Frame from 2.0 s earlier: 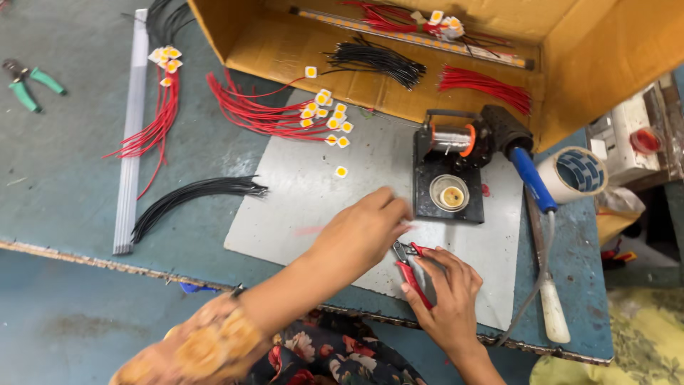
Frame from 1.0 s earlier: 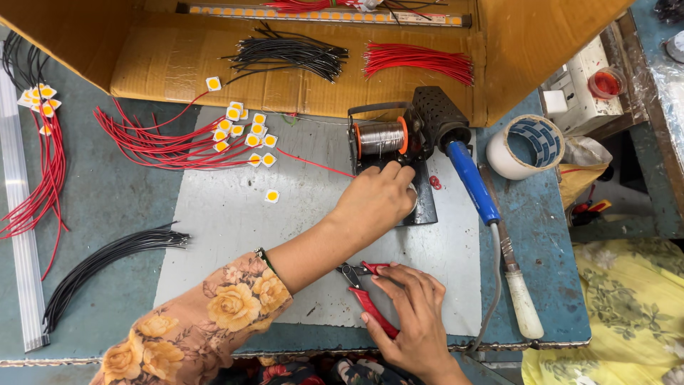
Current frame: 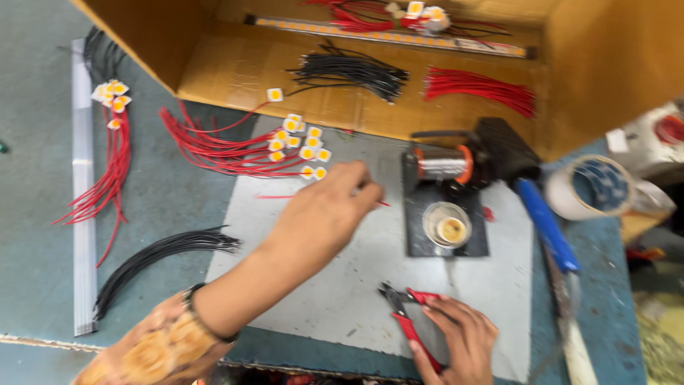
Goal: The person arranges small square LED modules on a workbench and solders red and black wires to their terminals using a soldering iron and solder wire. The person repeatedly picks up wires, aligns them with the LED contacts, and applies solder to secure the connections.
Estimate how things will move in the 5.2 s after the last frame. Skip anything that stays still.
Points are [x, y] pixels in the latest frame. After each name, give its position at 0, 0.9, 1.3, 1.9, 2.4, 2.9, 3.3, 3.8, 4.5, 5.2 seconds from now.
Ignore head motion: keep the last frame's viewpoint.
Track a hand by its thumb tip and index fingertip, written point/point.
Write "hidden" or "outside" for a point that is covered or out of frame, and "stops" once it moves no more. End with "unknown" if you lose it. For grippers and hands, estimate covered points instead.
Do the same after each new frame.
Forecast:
single red wire: [291, 197] outside outside [195, 303] [213, 300] [226, 302] [229, 302] [228, 301] [231, 301] [233, 298]
small square LED module: [319, 210] [303, 224] [317, 240] [322, 273] stops
blue soldering iron: [545, 222] [545, 222] [545, 222] [545, 222] [545, 222] [479, 271] [412, 320] [338, 324] [306, 329] [265, 345]
red-handled wire cutters: [408, 313] [386, 337] stops
left hand: [360, 211]/[371, 199] outside outside [277, 300]/[276, 294] [294, 293]/[293, 285] [300, 292]/[298, 286] [300, 291]/[298, 286] stops
right hand: [415, 341]/[429, 311] [298, 227]/[299, 210] [315, 247]/[311, 235] [501, 286]/[538, 283] [570, 228]/[555, 228] [547, 278]/[532, 272] [427, 321]/[445, 295] [359, 316]/[386, 289] [351, 316]/[376, 292] [344, 326]/[368, 292]

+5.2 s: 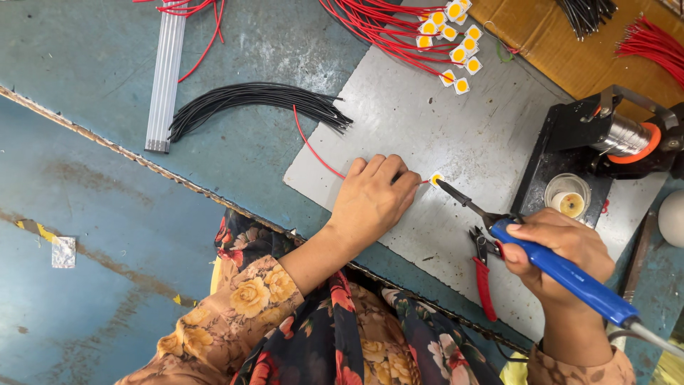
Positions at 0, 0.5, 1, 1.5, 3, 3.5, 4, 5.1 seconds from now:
single red wire: [336, 172] [337, 173] [336, 171] [338, 168] outside outside hidden hidden
small square LED module: [437, 180] [440, 180] [440, 183] [444, 178] outside outside hidden hidden
blue soldering iron: [554, 265] [573, 284] outside outside outside stops
red-handled wire cutters: [484, 260] [484, 260] [484, 260] [484, 260] [474, 249] [445, 249] [436, 229] [474, 311]
bunch of LED modules with red wires: [398, 26] [398, 26] [398, 26] [398, 26] [398, 26] [398, 26] outside outside
left hand: [415, 188]/[413, 182] [417, 192]/[415, 185] [416, 193]/[418, 185] [420, 189]/[422, 181] [164, 3]/outside outside [282, 4]/outside outside
right hand: [501, 250]/[524, 226] [522, 253]/[543, 232] outside outside [445, 256]/[487, 235] [424, 251]/[460, 238] [420, 228]/[455, 217] [457, 255]/[491, 247]

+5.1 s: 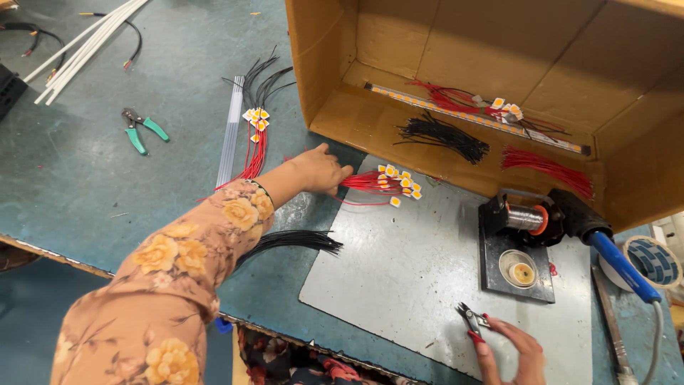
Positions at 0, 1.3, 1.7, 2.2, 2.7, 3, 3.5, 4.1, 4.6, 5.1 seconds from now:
red-handled wire cutters: [473, 323] [505, 290] stops
bunch of LED modules with red wires: [363, 182] [406, 233] [431, 261] [456, 283] [454, 279] [450, 282] [438, 290] stops
green rubber band: hidden hidden hidden [400, 248] [393, 268] [393, 263] [385, 271] [391, 272] hidden hidden
left hand: [333, 191]/[338, 175] [395, 266]/[394, 249] [434, 296]/[425, 289] [350, 291]/[350, 271] [360, 300]/[362, 283] [381, 271]/[382, 260] [384, 262]/[379, 258] [383, 266]/[382, 262] [378, 187]/[379, 180] [363, 198]/[357, 186]
right hand: [478, 340]/[498, 321] [419, 244]/[399, 246] [443, 273]/[426, 269] [480, 290]/[461, 300] [474, 277]/[474, 282] [473, 284]/[471, 277] [464, 301]/[459, 282] [469, 301]/[465, 285] [467, 300]/[463, 285] [460, 292]/[458, 281]

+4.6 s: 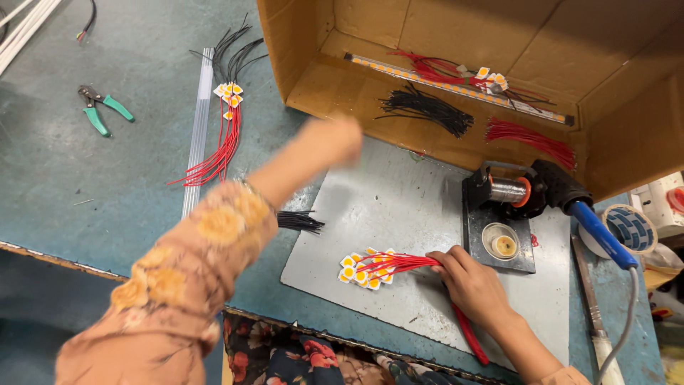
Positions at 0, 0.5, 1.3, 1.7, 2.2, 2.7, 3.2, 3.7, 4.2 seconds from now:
red-handled wire cutters: [466, 326] [466, 326] [504, 327] [576, 336] [595, 284] [559, 271] stops
bunch of LED modules with red wires: [408, 263] [407, 260] [448, 255] [448, 255] [448, 255] [417, 253] [425, 250] stops
left hand: [345, 157]/[346, 149] [324, 172]/[319, 158] [341, 262]/[348, 243] [339, 267]/[343, 255] [330, 287]/[333, 276] [364, 282]/[363, 264] [376, 248]/[381, 241] [378, 210]/[384, 209] [382, 226]/[382, 219]
right hand: [434, 269]/[430, 255] [427, 261]/[427, 250] [492, 352]/[506, 335] [563, 363]/[571, 352] [581, 281]/[599, 276] [419, 287]/[414, 266] [408, 292]/[401, 274] [411, 290]/[408, 277] [412, 293]/[409, 280]

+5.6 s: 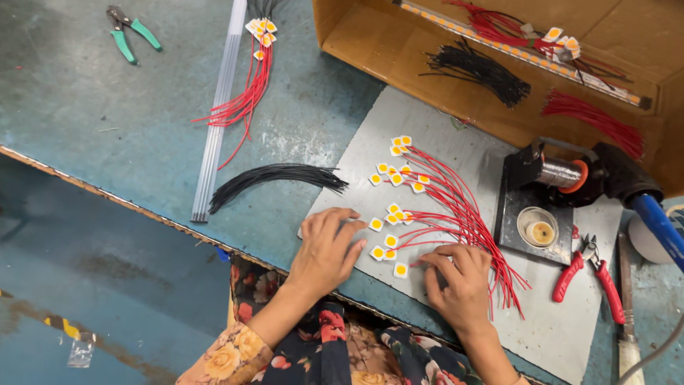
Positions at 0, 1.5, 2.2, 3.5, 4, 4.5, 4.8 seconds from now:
bunch of LED modules with red wires: [447, 209] [444, 208] [444, 202] [444, 194] [443, 203] [447, 208] [450, 207]
left hand: [363, 246]/[363, 227] [379, 250]/[383, 235] [390, 213]/[392, 204] [397, 230]/[401, 213] [378, 206]/[386, 198] [412, 213]/[417, 212] [389, 218]/[397, 213]
right hand: [430, 269]/[425, 259] [435, 270]/[434, 258] [433, 230]/[430, 217] [442, 230]/[445, 217] [429, 240]/[430, 229] [433, 240]/[438, 226] [436, 240]/[440, 227]

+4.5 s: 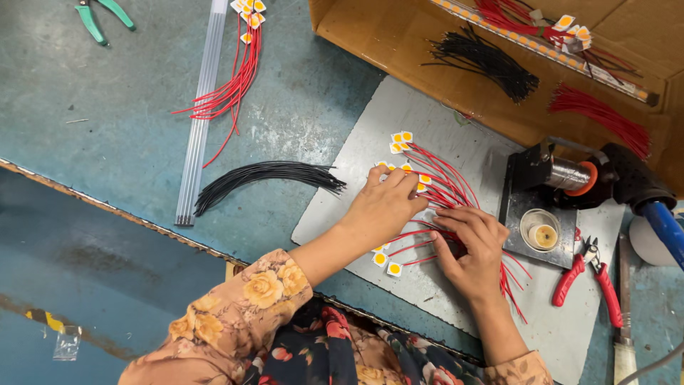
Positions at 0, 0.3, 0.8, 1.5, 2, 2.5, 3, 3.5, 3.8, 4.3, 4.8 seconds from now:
left hand: [411, 208]/[417, 207] [388, 213]/[396, 207] [378, 226]/[392, 221] [387, 228]/[394, 230] [392, 246]/[395, 237] [385, 224]/[390, 211] [389, 211]/[392, 203] [414, 199]/[419, 195] [419, 200]/[421, 197] [388, 193]/[393, 183] [391, 176]/[398, 172]
right hand: [432, 235]/[438, 221] [435, 235]/[439, 222] [431, 246]/[429, 231] [421, 247]/[425, 242] [422, 259]/[422, 247] [432, 263]/[432, 255] [449, 282]/[451, 272] stops

